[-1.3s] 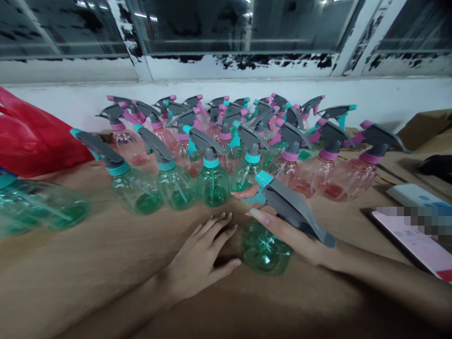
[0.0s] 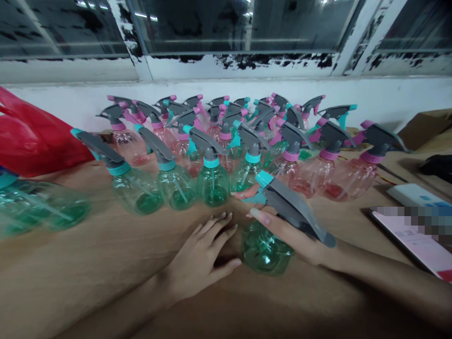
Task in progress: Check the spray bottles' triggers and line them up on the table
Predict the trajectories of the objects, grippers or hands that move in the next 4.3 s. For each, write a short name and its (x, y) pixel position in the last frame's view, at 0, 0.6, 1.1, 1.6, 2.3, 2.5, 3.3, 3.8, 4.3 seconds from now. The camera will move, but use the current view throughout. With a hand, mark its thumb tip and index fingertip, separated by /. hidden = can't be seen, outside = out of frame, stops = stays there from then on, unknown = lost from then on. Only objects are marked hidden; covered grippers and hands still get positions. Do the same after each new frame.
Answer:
green spray bottle with grey and teal trigger: (273, 229) (272, 229) (275, 231) (271, 230) (225, 246) (169, 289) (46, 232) (79, 200) (82, 189)
green spray bottle with grey and teal trigger: (129, 179) (129, 179) (129, 179) (129, 179) (129, 179) (129, 179) (129, 179) (120, 193) (113, 201)
left hand: (238, 262)/(237, 227) (238, 262)/(237, 227) (239, 262)/(237, 226) (238, 263)/(237, 225) (229, 289)/(213, 233) (196, 313)/(170, 257) (63, 248)/(22, 228) (90, 213)/(60, 194) (76, 243)/(40, 213)
right hand: (253, 216)/(242, 200) (251, 216)/(241, 200) (254, 210)/(257, 221) (252, 215)/(244, 198) (183, 255)/(191, 209) outside/(119, 239) outside (80, 161)/(99, 133) (70, 170)/(91, 156)

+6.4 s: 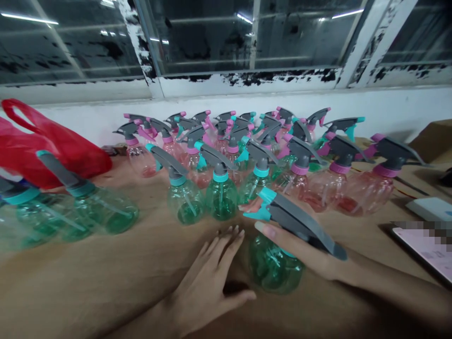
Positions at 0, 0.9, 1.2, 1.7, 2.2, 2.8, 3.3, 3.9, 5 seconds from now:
left hand: (252, 295)/(245, 234) (249, 284)/(245, 241) stops
right hand: (259, 229)/(258, 228) (258, 233)/(241, 211) (258, 235)/(242, 215) (263, 239)/(255, 226) (260, 242)/(247, 214) (261, 238)/(249, 215) (262, 238)/(250, 216) (262, 237)/(250, 214) (263, 235)/(253, 211)

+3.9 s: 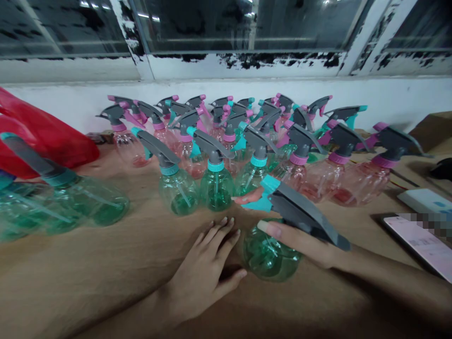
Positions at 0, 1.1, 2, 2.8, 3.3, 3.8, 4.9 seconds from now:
right hand: (258, 229)/(246, 206) (259, 227)/(249, 202) (258, 226)/(246, 201) (259, 224)/(249, 203) (263, 220)/(259, 221) (259, 223)/(247, 203) (259, 224)/(246, 201)

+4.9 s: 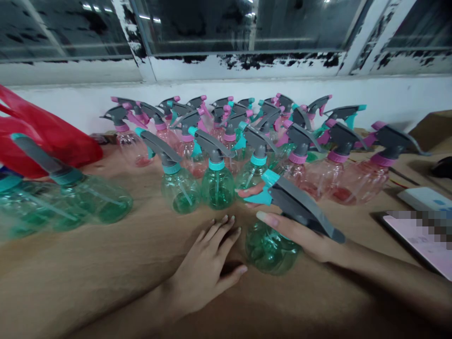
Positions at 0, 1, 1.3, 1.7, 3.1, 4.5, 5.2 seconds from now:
left hand: (244, 268)/(240, 231) (244, 268)/(241, 231) (244, 269)/(241, 231) (244, 268)/(241, 231) (244, 267)/(242, 231) (243, 266)/(241, 231) (255, 276)/(246, 225)
right hand: (258, 220)/(245, 198) (258, 216)/(246, 196) (261, 212)/(255, 209) (259, 210)/(249, 193) (258, 213)/(243, 192) (264, 201)/(259, 194) (260, 214)/(251, 195)

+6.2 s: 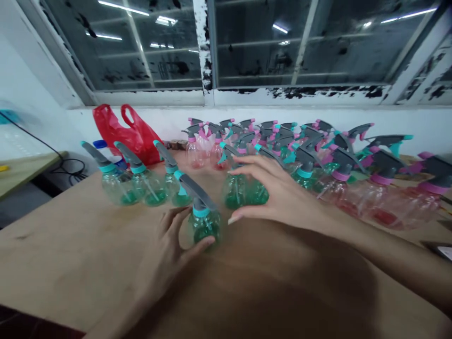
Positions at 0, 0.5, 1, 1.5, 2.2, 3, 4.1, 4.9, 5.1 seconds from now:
green spray bottle with grey and teal trigger: (203, 217) (204, 190) (205, 179) (205, 175) stops
green spray bottle with grey and teal trigger: (235, 184) (234, 183) (233, 182) (235, 202) (286, 244) (309, 229) (324, 218) stops
left hand: (209, 234)/(196, 211) (209, 203)/(197, 188) (209, 190)/(200, 178) (209, 192)/(198, 171) (311, 285)/(288, 229) (330, 278)/(309, 213) (290, 259)/(291, 234) (289, 255)/(292, 235) (288, 254)/(291, 235)
right hand: (232, 217)/(230, 177) (224, 160)/(233, 142) (232, 157)/(227, 145) (229, 175)/(225, 164) (311, 230)/(297, 203) (315, 216)/(300, 195) (320, 201)/(308, 194) (325, 200)/(310, 183) (322, 200)/(308, 186)

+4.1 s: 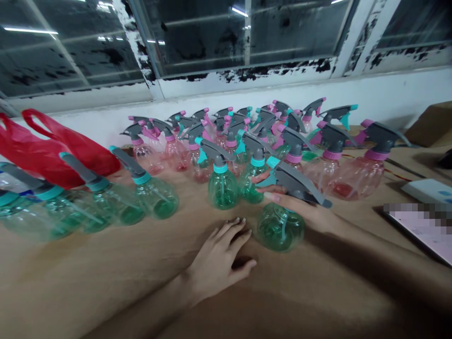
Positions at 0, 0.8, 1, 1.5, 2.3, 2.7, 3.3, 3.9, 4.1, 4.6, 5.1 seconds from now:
left hand: (253, 263)/(253, 234) (251, 258)/(254, 235) (250, 258)/(253, 235) (250, 256)/(253, 234) (248, 256)/(252, 235) (247, 253)/(251, 232) stops
right hand: (269, 196)/(258, 190) (268, 197)/(255, 178) (266, 197)/(254, 183) (267, 193)/(260, 188) (267, 193)/(258, 182) (268, 208)/(260, 178) (269, 204)/(255, 179) (271, 201)/(256, 178) (268, 196)/(258, 184) (267, 191)/(262, 187) (269, 192)/(258, 178)

